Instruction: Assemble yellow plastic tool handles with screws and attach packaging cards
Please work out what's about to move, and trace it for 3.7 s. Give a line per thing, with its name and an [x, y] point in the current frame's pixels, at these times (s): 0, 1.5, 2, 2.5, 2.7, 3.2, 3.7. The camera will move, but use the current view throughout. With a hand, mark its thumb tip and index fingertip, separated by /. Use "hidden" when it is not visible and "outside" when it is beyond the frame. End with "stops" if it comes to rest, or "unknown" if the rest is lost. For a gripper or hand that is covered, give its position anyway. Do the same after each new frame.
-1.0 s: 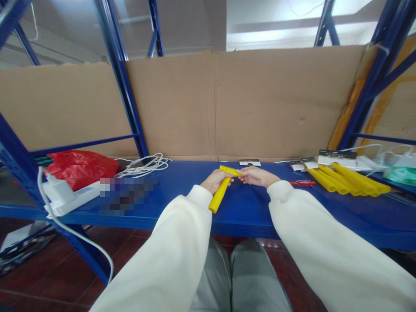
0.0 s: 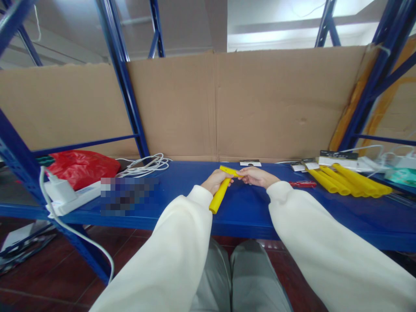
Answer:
red-handled screwdriver: [293, 184] [272, 180] [270, 170] [268, 171] stops
left hand: [233, 177]/[237, 174] [226, 173]/[225, 169] [225, 174]/[224, 169] [227, 176]/[228, 171] [227, 176]/[228, 171] [227, 176]/[227, 171] [226, 177]/[225, 172]
right hand: [232, 174]/[237, 175] [278, 181]/[273, 181] [274, 171]/[270, 170] [271, 171]/[269, 171] stops

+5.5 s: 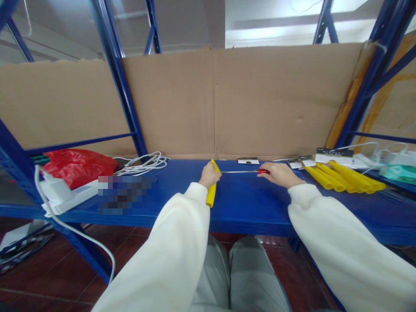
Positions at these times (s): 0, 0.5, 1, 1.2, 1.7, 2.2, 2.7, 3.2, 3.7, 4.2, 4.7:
right hand: [258, 173]/[259, 173] [258, 174]/[259, 175] [257, 177]/[260, 178] [257, 178]/[258, 175] [257, 177]/[258, 176] [257, 177]/[257, 174] [258, 178]/[256, 174] [258, 173]/[260, 172] [264, 178]/[266, 172] [261, 170]/[266, 169] [267, 164]/[269, 160]

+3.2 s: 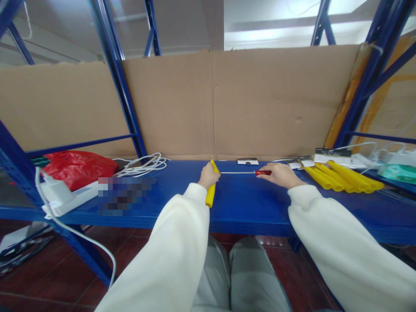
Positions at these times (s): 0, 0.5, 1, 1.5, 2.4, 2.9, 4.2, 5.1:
right hand: [258, 174]/[259, 173] [264, 179]/[266, 173] [260, 170]/[266, 169] [267, 165]/[268, 160] [266, 157]/[270, 161] [271, 159]/[268, 161] [270, 161]/[270, 164] [268, 170]/[270, 177]

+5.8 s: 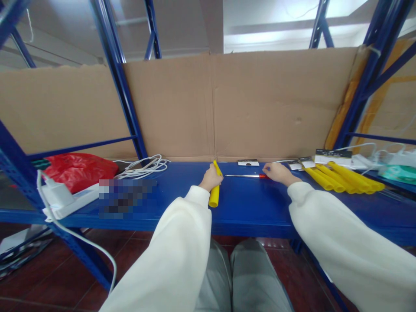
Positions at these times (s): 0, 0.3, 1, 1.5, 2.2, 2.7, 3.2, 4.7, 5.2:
red-handled screwdriver: [258, 176] [252, 177] [252, 177] [252, 177] [252, 177] [252, 177] [252, 177] [257, 174] [256, 167]
small silver screw: [255, 172] [254, 171] [250, 166] [247, 163] hidden hidden hidden hidden hidden
left hand: [221, 177]/[218, 169] [221, 177]/[217, 169] [223, 177]/[219, 169] [223, 176]/[219, 167] [237, 178]/[233, 171] [237, 179]/[233, 171] [238, 178]/[231, 170] [219, 174]/[214, 166] [220, 174]/[216, 166]
right hand: [264, 169]/[263, 171] [253, 170]/[255, 172] [253, 173]/[252, 172] [245, 164]/[247, 163] [228, 164]/[232, 164] [227, 168]/[232, 165] [228, 166]/[233, 171] [262, 175]/[262, 175] [260, 170]/[259, 170]

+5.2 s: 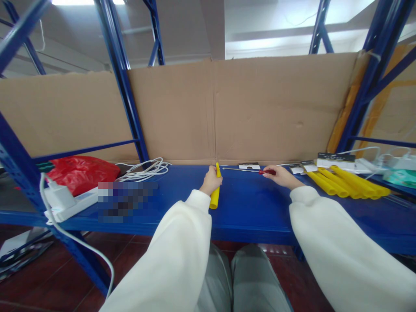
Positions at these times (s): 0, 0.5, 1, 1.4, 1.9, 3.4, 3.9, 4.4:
right hand: [261, 174]/[261, 173] [261, 174]/[261, 174] [261, 173]/[260, 173] [262, 173]/[261, 173] [262, 173]/[260, 172] [261, 171]/[259, 169] [262, 176]/[264, 171] [262, 167]/[267, 167]

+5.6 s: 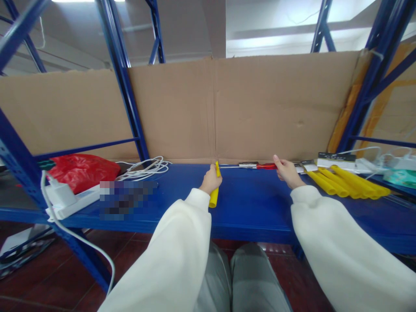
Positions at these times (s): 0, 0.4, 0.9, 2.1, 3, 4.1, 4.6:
right hand: [271, 153]/[278, 164] [273, 154]/[278, 166] [271, 153]/[275, 162] [274, 153]/[274, 156] [272, 155]/[273, 159] [273, 159]/[273, 163] [270, 154]/[271, 160]

